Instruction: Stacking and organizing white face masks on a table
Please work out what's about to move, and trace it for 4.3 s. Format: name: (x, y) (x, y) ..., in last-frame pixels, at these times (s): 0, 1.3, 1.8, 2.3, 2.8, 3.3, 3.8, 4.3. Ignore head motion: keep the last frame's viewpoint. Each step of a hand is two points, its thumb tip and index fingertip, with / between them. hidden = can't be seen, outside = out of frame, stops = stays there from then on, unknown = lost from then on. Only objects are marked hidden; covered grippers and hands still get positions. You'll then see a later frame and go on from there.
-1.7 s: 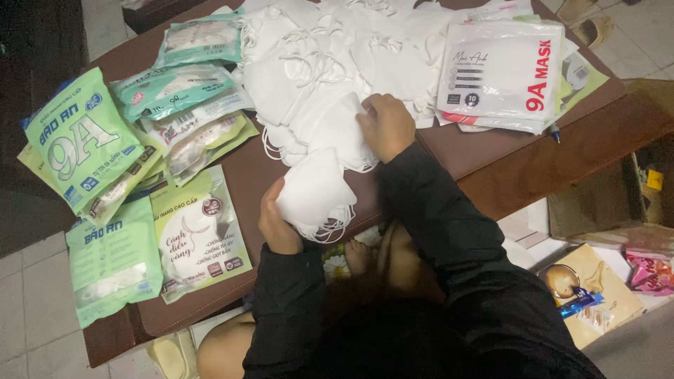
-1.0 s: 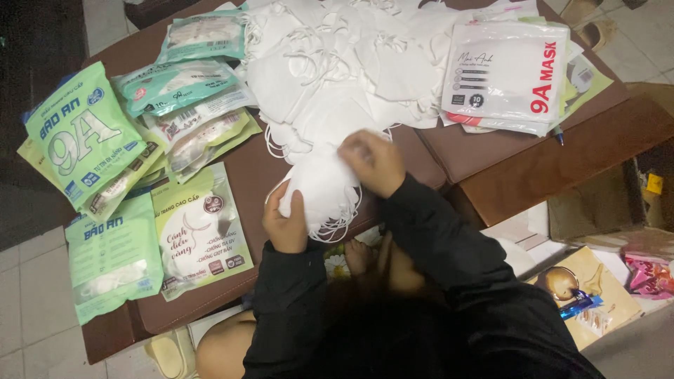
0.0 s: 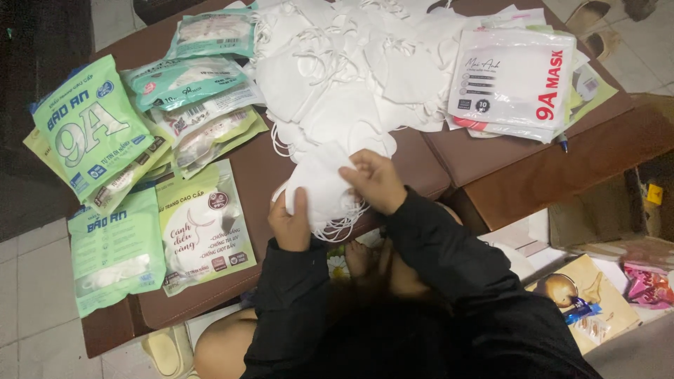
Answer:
white face mask: (337, 114) (324, 180) hidden hidden hidden hidden hidden hidden
white face mask: hidden (339, 115) (341, 119) (386, 83) (368, 87) (368, 87) hidden hidden
white face mask: hidden hidden hidden (337, 125) (337, 125) (334, 122) (356, 100) (322, 178)
left hand: (301, 189)/(302, 184) (302, 189)/(301, 186) (304, 189)/(303, 186) (305, 190)/(304, 187) (300, 191)/(282, 175) (300, 194)/(300, 185) stops
right hand: (341, 171)/(346, 165) (343, 164)/(345, 155) (360, 134)/(375, 104) (423, 77)/(424, 75) (374, 109)/(375, 98) (355, 138)/(346, 125) (364, 115)/(361, 100) (327, 190)/(326, 175)

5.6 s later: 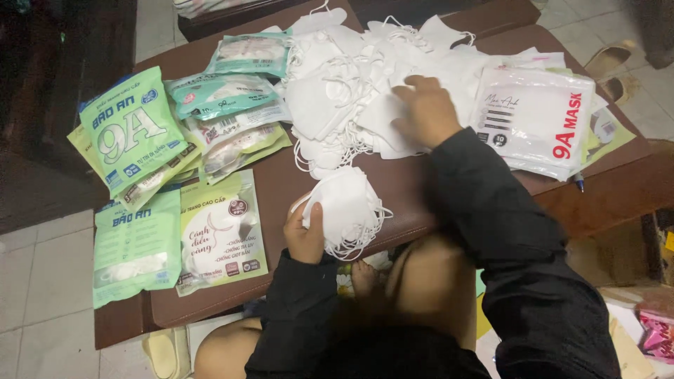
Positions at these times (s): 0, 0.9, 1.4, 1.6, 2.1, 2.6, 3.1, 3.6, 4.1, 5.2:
stack of white face masks: (345, 208) (360, 179) (358, 180) (353, 182) (361, 166) (358, 161) (358, 151) (360, 146) (357, 147) (355, 152)
white face mask: (388, 123) (369, 154) (356, 170) hidden hidden hidden hidden hidden hidden hidden
white face mask: (318, 105) (318, 105) (318, 105) (311, 107) (334, 55) (427, 77) (422, 92) hidden hidden hidden
left hand: (315, 206)/(316, 195) (337, 154)/(341, 150) (341, 159)/(340, 159) (342, 161)/(342, 159) (337, 156)/(336, 149) (335, 154)/(334, 148) (333, 142)/(331, 138) (336, 142)/(331, 138) (333, 145)/(331, 137) (330, 157)/(337, 148)
right hand: (396, 124)/(393, 89) (372, 152)/(370, 131) (329, 134)/(329, 117) (322, 145)/(308, 114) (373, 69)/(354, 42) (439, 77)/(457, 49) (419, 100)/(440, 76) (444, 95)/(446, 81) (459, 77)/(461, 71) (447, 97)/(453, 75)

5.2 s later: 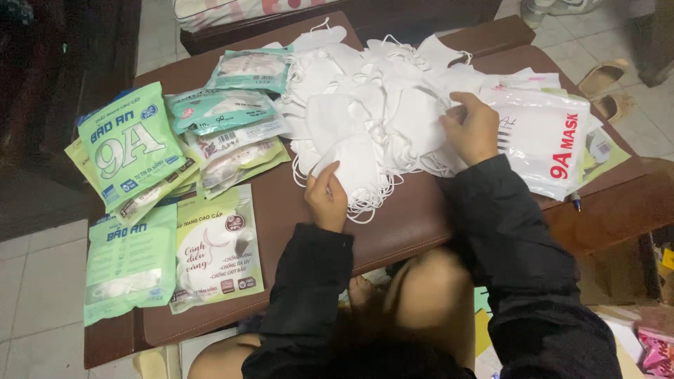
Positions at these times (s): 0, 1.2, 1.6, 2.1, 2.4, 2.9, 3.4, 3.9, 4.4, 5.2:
white face mask: (418, 121) (358, 165) hidden hidden hidden hidden hidden hidden hidden hidden
white face mask: (335, 118) (335, 118) (328, 116) (337, 123) (349, 156) hidden hidden hidden hidden hidden
white face mask: hidden hidden hidden hidden (425, 111) (428, 111) (423, 110) (354, 181) (357, 174) hidden
white face mask: hidden hidden hidden hidden hidden hidden hidden (411, 113) (407, 111) (414, 58)
left hand: (329, 176)/(336, 168) (342, 173)/(344, 165) (339, 173)/(341, 165) (324, 164)/(330, 158) (330, 167)/(327, 160) (336, 173)/(341, 166) (336, 174)/(338, 164) (344, 170)/(343, 165) (337, 172)/(333, 167) (334, 170)/(330, 157)
right hand: (446, 118)/(452, 96) (371, 134)/(368, 129) (330, 126)/(327, 87) (364, 107)/(374, 99) (373, 141)/(376, 137) (421, 122)/(441, 107) (442, 106)/(449, 104) (363, 164)/(362, 154) (401, 106)/(399, 87) (445, 21)/(442, 28)

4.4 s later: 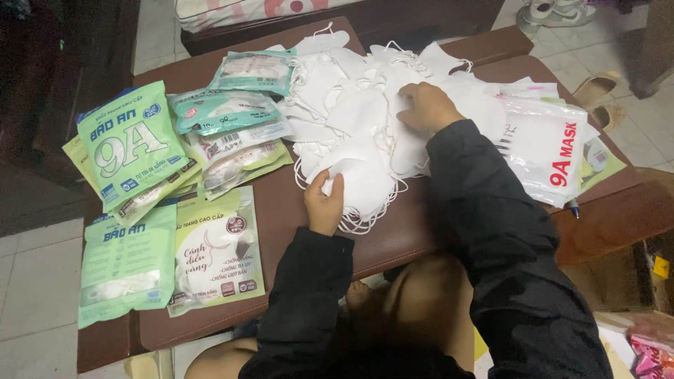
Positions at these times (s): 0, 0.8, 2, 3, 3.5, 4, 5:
white face mask: (411, 118) (423, 65) (364, 178) hidden hidden hidden hidden
white face mask: hidden hidden hidden (403, 145) (455, 111) hidden hidden
white face mask: hidden hidden hidden hidden hidden (409, 117) (355, 183)
left hand: (340, 177)/(335, 172) (337, 175)/(333, 162) (337, 178)/(340, 170) (341, 176)/(337, 171) (340, 174)/(336, 169) (339, 175)/(335, 169) (326, 172)/(330, 166)
right hand: (404, 113)/(403, 93) (455, 29)/(452, 36) (417, 92)/(418, 85) (414, 154)/(395, 132) (488, 128)/(479, 109) (406, 113)/(410, 84) (348, 164)/(346, 153)

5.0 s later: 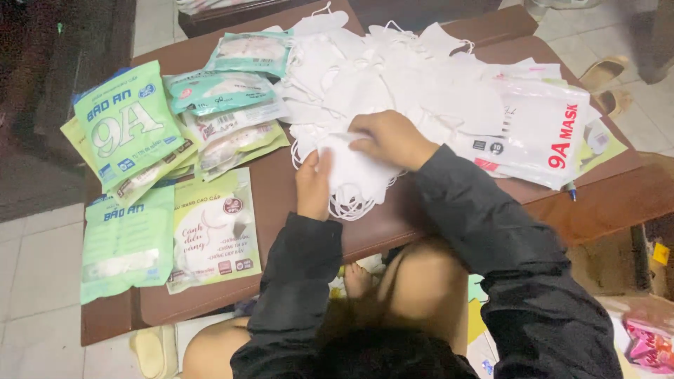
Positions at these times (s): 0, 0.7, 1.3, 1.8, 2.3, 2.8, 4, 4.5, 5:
stack of white face masks: (356, 174) (354, 161) (350, 149) (322, 146) (315, 148) (307, 145) (333, 151) (342, 150) (330, 140)
white face mask: hidden hidden hidden (384, 146) (379, 144) (381, 133) (339, 134) hidden hidden
white face mask: hidden hidden hidden hidden hidden hidden (394, 139) (358, 133) (338, 133)
left hand: (330, 152)/(333, 146) (332, 149)/(320, 136) (323, 144)/(278, 120) (300, 149)/(291, 138) (293, 151)/(286, 143) (289, 152)/(282, 143) (311, 143)/(313, 145) (331, 139)/(323, 137) (308, 141)/(307, 144)
right hand: (352, 143)/(349, 132) (389, 197)/(368, 186) (435, 152)/(416, 151) (385, 136)/(393, 116) (398, 125)/(396, 121) (407, 117)/(409, 114) (419, 103)/(418, 103) (390, 115)/(388, 110) (368, 118)/(369, 107)

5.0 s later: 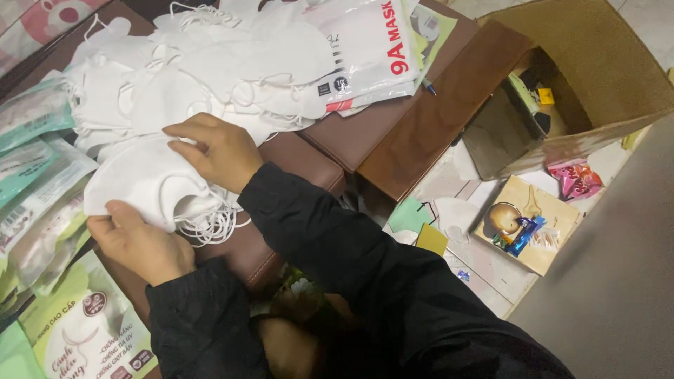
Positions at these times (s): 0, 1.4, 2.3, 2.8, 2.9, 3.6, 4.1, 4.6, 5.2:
stack of white face masks: (145, 187) (153, 193) (108, 207) (105, 207) (105, 206) (96, 209) (145, 200) (127, 198) (105, 208)
white face mask: hidden (151, 180) (105, 199) hidden hidden hidden hidden hidden hidden
white face mask: hidden hidden (204, 173) (204, 170) (204, 169) (177, 125) (156, 189) (128, 192) hidden
white face mask: hidden hidden hidden hidden hidden hidden hidden (207, 171) (171, 143)
left hand: (114, 203)/(118, 206) (150, 190)/(136, 177) (102, 223)/(85, 216) (103, 220)/(88, 211) (103, 219)/(88, 210) (95, 224)/(84, 211) (142, 194)/(141, 190) (114, 210)/(48, 225) (89, 221)/(82, 212)
right hand: (173, 145)/(165, 133) (169, 158)/(176, 155) (224, 155)/(222, 140) (228, 157)/(227, 150) (227, 155)/(226, 151) (212, 119)/(216, 117) (171, 175)/(165, 144) (219, 171)/(210, 148) (200, 115)/(203, 112)

